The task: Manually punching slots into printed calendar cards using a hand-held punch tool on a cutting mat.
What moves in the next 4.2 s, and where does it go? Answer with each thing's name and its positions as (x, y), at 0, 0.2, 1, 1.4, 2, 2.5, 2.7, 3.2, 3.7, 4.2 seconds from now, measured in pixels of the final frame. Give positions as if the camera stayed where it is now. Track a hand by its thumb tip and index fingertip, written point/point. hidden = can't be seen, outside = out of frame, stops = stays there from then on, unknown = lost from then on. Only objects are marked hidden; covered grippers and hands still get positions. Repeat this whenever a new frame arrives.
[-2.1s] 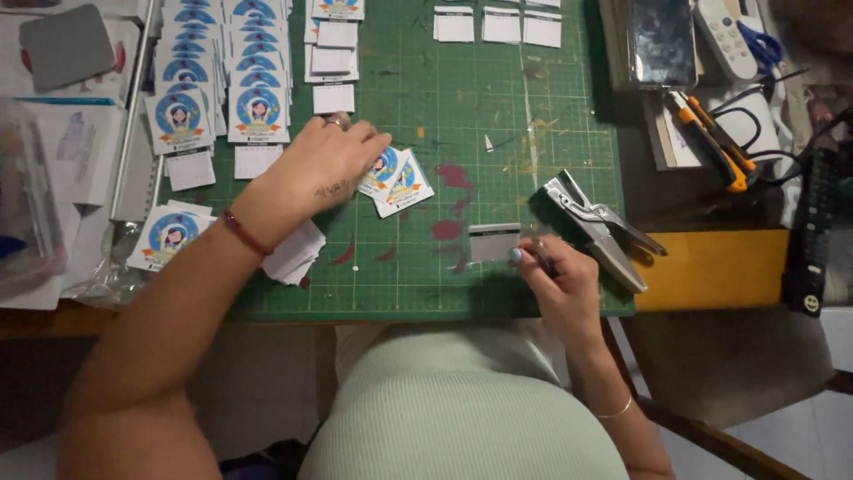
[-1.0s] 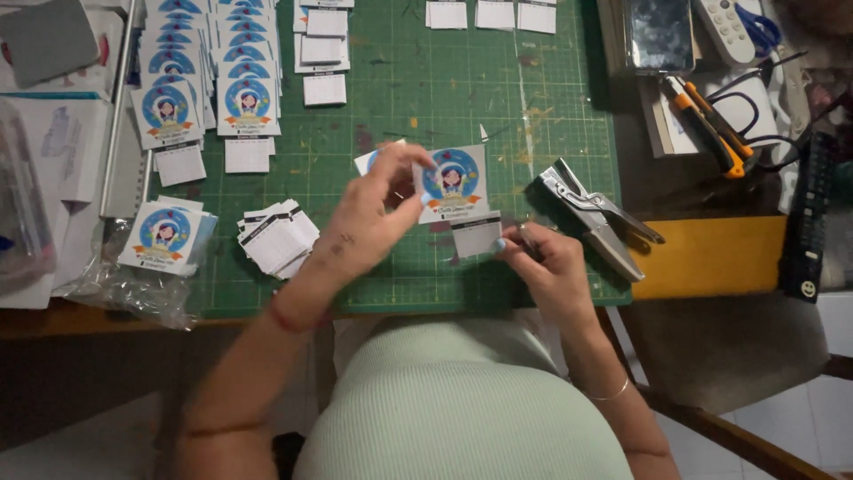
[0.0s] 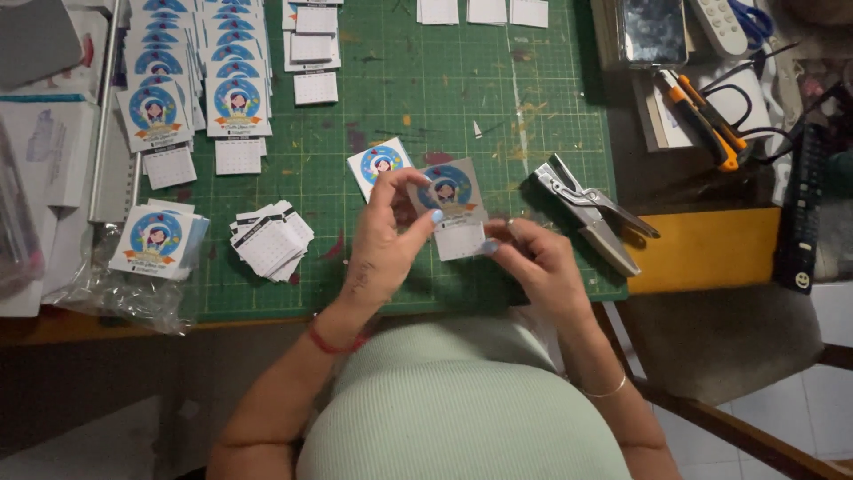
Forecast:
illustrated card with blue circle: (446, 193) (420, 175) (449, 187) (439, 171) (445, 181) (446, 180) (447, 182) (444, 183) (448, 187) (453, 188)
small white calendar pad: (460, 239) (441, 223) (462, 235) (466, 235) (467, 238) (467, 240) (468, 241) (466, 241) (469, 241) (474, 242)
silver craft knife: (513, 233) (514, 211) (528, 219) stops
left hand: (439, 214)/(425, 177) (410, 201)/(391, 167) (440, 212)/(425, 176) (435, 201)/(434, 174) (445, 216)/(402, 152) (454, 213)/(431, 184) (452, 211)/(440, 216) (454, 207)/(440, 229) (458, 206)/(442, 227) (459, 217)/(451, 230)
right hand: (492, 243)/(484, 244) (525, 225)/(524, 212) (466, 229)/(458, 225) (473, 228)/(462, 225) (476, 231)/(464, 229) (477, 231)/(465, 229) (478, 232)/(466, 231) (476, 233)/(465, 230) (482, 213)/(470, 212) (483, 211)/(476, 216)

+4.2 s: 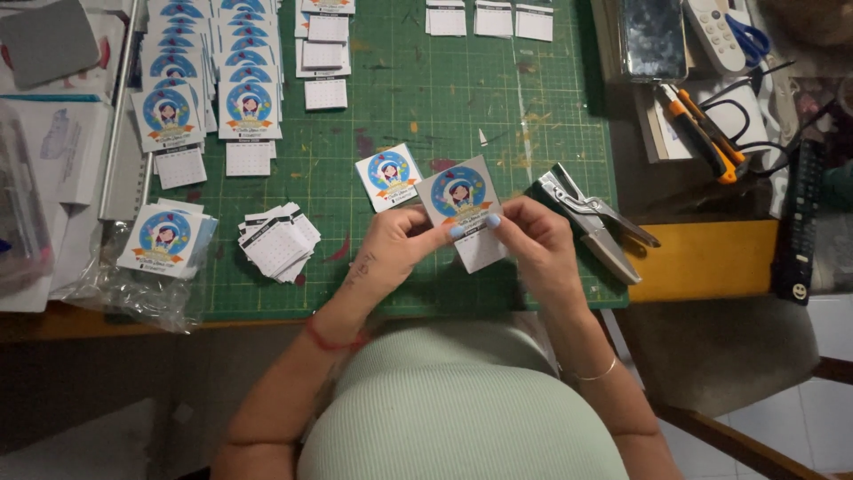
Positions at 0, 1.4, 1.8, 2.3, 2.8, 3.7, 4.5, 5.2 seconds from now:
illustrated card with blue circle: (460, 195) (455, 191) (455, 191) (455, 191) (457, 189) (428, 159) (427, 137) (442, 136)
small white calendar pad: (480, 248) (476, 246) (476, 246) (477, 246) (478, 245) (459, 213) (469, 192) (476, 195)
metal plier-style punch tool: (593, 223) (593, 223) (593, 223) (593, 223) (593, 223) (595, 201) (508, 250) (494, 227)
left hand: (465, 223)/(457, 235) (455, 223)/(449, 237) (456, 221)/(449, 238) (458, 220)/(451, 237) (459, 219)/(449, 238) (431, 192)/(419, 219) (438, 171)/(429, 200) (445, 177)/(425, 210)
right hand: (489, 217)/(482, 223) (490, 232)/(475, 234) (491, 232)/(475, 234) (492, 231)/(477, 234) (494, 232)/(477, 233) (601, 246)/(623, 194) (506, 299)/(504, 243) (485, 280)/(487, 224)

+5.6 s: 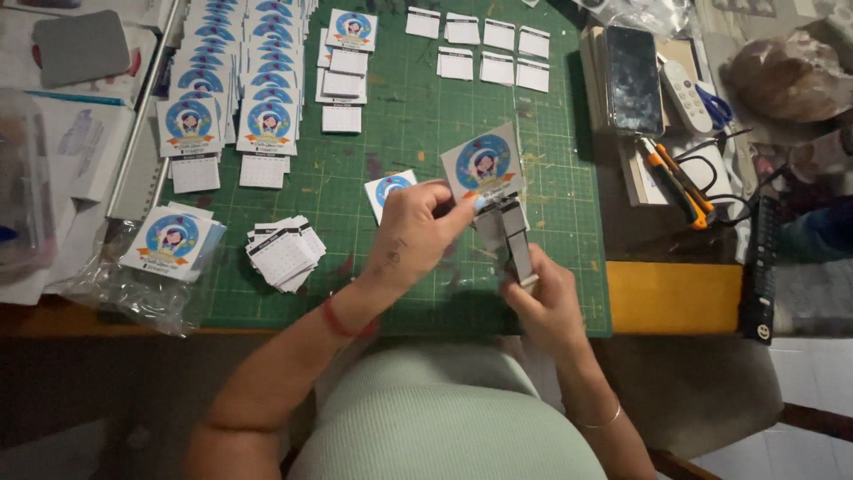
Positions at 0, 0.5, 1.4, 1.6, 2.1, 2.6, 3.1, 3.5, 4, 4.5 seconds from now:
illustrated card with blue circle: (484, 165) (493, 160) (449, 39) outside hidden hidden hidden hidden hidden hidden
small white calendar pad: (498, 221) (507, 221) (468, 113) (370, 22) hidden hidden hidden hidden hidden hidden
silver craft knife: (521, 247) (521, 247) (521, 247) (521, 247) (521, 247) (521, 247) (512, 236) (524, 183) (454, 48) (441, 38)
metal plier-style punch tool: (517, 244) (521, 241) (550, 211) (603, 201) (615, 211) (590, 186) (604, 222) stops
left hand: (481, 199)/(453, 231) (548, 277)/(528, 252) (430, 59)/(428, 28) outside outside outside (333, 23)/(347, 11) (378, 16)/(390, 27) (404, 13)/(418, 19) (402, 20)/(416, 26)
right hand: (496, 283)/(506, 279) (505, 283)/(510, 280) (528, 251)/(534, 231) (568, 247)/(571, 231) (580, 249)/(592, 231) (570, 220)/(602, 195) (533, 259)/(544, 227) (546, 207)/(547, 205) (476, 84)/(463, 54) (455, 74)/(452, 53)

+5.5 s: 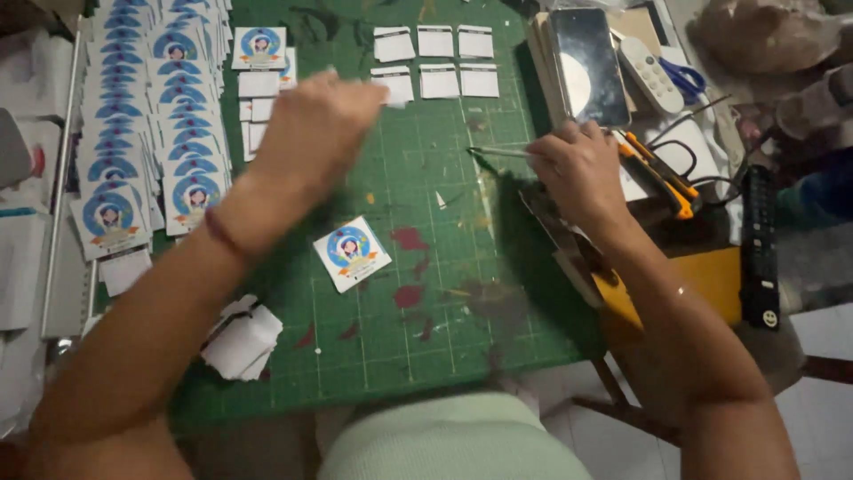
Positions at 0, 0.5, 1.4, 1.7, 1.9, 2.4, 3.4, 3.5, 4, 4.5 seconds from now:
silver craft knife: (507, 152) (493, 152) (498, 173) stops
illustrated card with blue circle: (352, 253) (352, 253) (352, 253) (352, 253) (352, 253) (352, 253) (352, 253) (352, 253) (348, 253) (378, 270)
small white calendar pad: (399, 173) (444, 282) (450, 312) (438, 324) stops
left hand: (358, 99)/(375, 108) (420, 285)/(434, 273) (419, 340)/(427, 312) (417, 328)/(426, 314) (417, 328)/(425, 317) (417, 331)/(424, 320) (413, 329)/(417, 320) (387, 306)/(380, 285) (337, 275)/(312, 248) (355, 297)/(350, 262)
right hand: (532, 154)/(529, 150) (510, 171)/(510, 155) (480, 307)/(472, 288) (469, 318)/(452, 307) (465, 323)/(457, 307) (464, 323)/(456, 318) (465, 330)/(466, 326) (468, 329)/(467, 326) (465, 331)/(467, 328) (461, 333)/(462, 327)

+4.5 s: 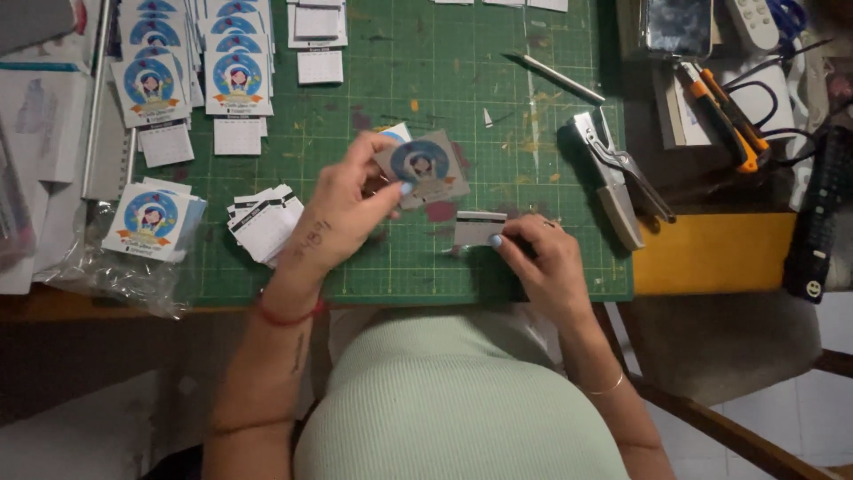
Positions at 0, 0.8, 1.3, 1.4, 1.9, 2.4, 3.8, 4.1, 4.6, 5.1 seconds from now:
illustrated card with blue circle: (422, 169) (428, 159) (462, 191) (464, 191) (461, 190) (465, 189) (476, 190) (478, 188) (482, 190) (454, 154)
small white calendar pad: (480, 228) (478, 228) (473, 235) (473, 237) (475, 238) (474, 240) (481, 245) (483, 246) (489, 246) (470, 212)
left hand: (399, 188)/(400, 149) (410, 179)/(404, 133) (454, 212)/(436, 171) (454, 212)/(435, 175) (455, 208)/(442, 177) (457, 208)/(445, 175) (461, 209)/(452, 176) (470, 209)/(461, 185) (474, 220)/(461, 238) (451, 184)/(428, 214)
right hand: (498, 244)/(499, 239) (497, 241)/(493, 239) (495, 243)/(490, 239) (494, 243)/(488, 240) (494, 245)/(490, 244) (493, 249)/(488, 248) (497, 221)/(486, 224) (502, 218)/(493, 230) (508, 220)/(500, 231) (582, 199)/(626, 157)

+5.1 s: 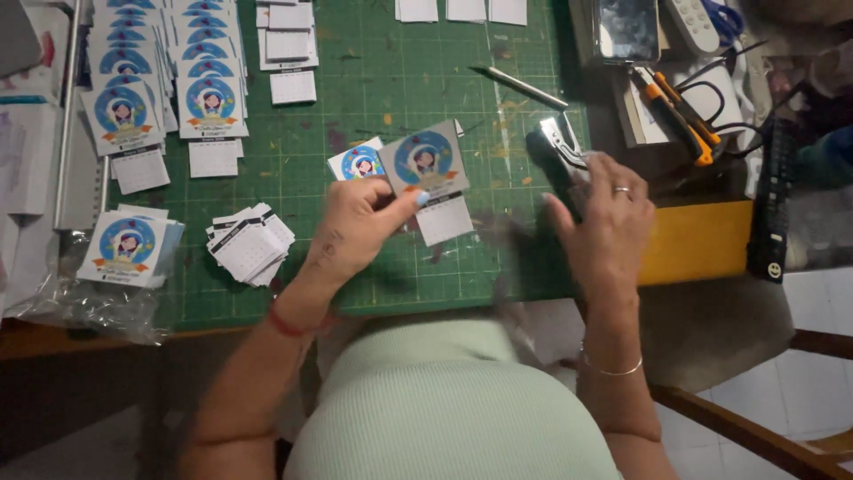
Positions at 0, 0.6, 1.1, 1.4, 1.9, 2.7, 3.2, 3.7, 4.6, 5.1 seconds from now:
metal plier-style punch tool: (573, 163) (556, 210) (493, 245) (477, 228) (476, 221) (489, 224) (492, 204) (500, 187) (558, 179) (556, 173)
illustrated card with blue circle: (424, 164) (402, 132) (410, 125) (420, 132) (424, 137) (438, 137) (465, 109) outside hidden hidden
small white calendar pad: (444, 219) (432, 192) (447, 184) (453, 190) (453, 194) (466, 197) (474, 179) (413, 79) hidden hidden
left hand: (424, 193)/(403, 224) (406, 170)/(391, 201) (414, 163)/(406, 194) (422, 167)/(411, 201) (425, 172)/(416, 208) (463, 230)/(439, 231) (527, 258)/(507, 220) (368, 24)/outside outside outside
right hand: (551, 200)/(588, 158) (556, 254)/(559, 210) (497, 292)/(490, 250) (480, 277)/(474, 230) (471, 268)/(472, 223) (475, 272)/(477, 250) (484, 253)/(485, 235) (492, 240)/(503, 197) (530, 220)/(529, 201) (545, 208)/(574, 166)

